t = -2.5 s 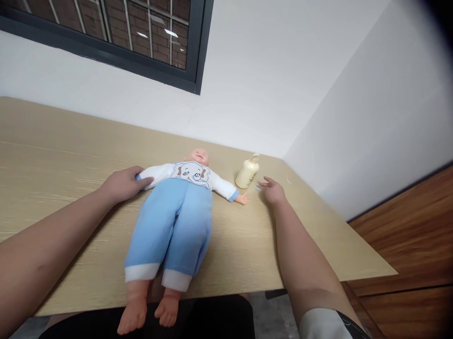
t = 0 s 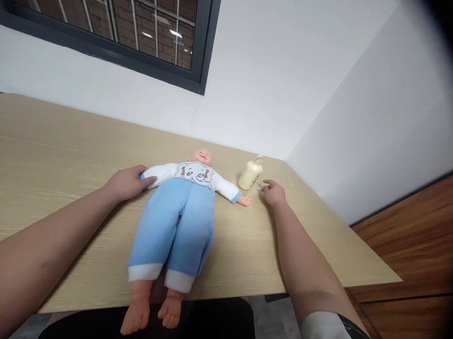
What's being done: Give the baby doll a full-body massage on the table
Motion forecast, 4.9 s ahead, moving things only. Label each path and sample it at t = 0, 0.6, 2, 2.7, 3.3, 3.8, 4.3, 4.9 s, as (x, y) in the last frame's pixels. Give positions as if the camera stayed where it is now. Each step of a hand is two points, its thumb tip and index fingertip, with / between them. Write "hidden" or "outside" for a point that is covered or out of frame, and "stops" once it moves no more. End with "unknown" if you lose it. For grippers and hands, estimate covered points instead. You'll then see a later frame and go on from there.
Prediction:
baby doll in blue pants and white top: (182, 209) (182, 208) (183, 209) (185, 209) (188, 214) (187, 224) (191, 222) (186, 227)
left hand: (156, 177)/(150, 177) (156, 177)/(150, 177) (156, 178)/(150, 176) (162, 174)/(155, 158) (161, 174)/(157, 183) (171, 138)/(175, 145) (197, 159)/(193, 156) (198, 163)/(194, 158)
right hand: (265, 189)/(264, 182) (264, 189)/(264, 182) (285, 177)/(282, 177) (217, 190)/(218, 179) (218, 188)/(220, 184) (208, 164)/(209, 163) (197, 161)/(199, 159) (197, 162)/(201, 161)

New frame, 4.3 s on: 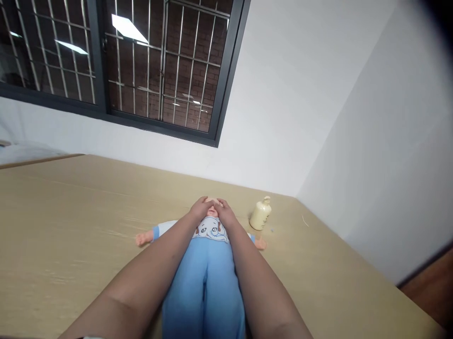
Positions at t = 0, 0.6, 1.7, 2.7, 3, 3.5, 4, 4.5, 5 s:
right hand: (214, 203)/(215, 200) (214, 204)/(217, 202) (215, 204)/(218, 201) (216, 206)/(218, 201) (217, 205)/(218, 201) (219, 211)/(219, 201) unknown

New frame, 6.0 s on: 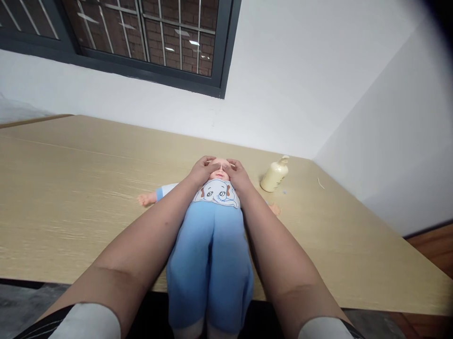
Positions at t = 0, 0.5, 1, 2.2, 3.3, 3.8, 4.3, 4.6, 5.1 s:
left hand: (221, 165)/(217, 160) (215, 168)/(215, 161) (222, 166)/(216, 160) (220, 180)/(218, 160) (219, 178)/(217, 160) (212, 166)/(209, 165) unknown
right hand: (222, 165)/(226, 161) (226, 171)/(228, 162) (223, 165)/(227, 162) (222, 176)/(226, 161) (221, 179)/(228, 160) (232, 168)/(231, 166) (231, 170)/(231, 168) (228, 170)/(227, 171) (225, 172)/(225, 174)

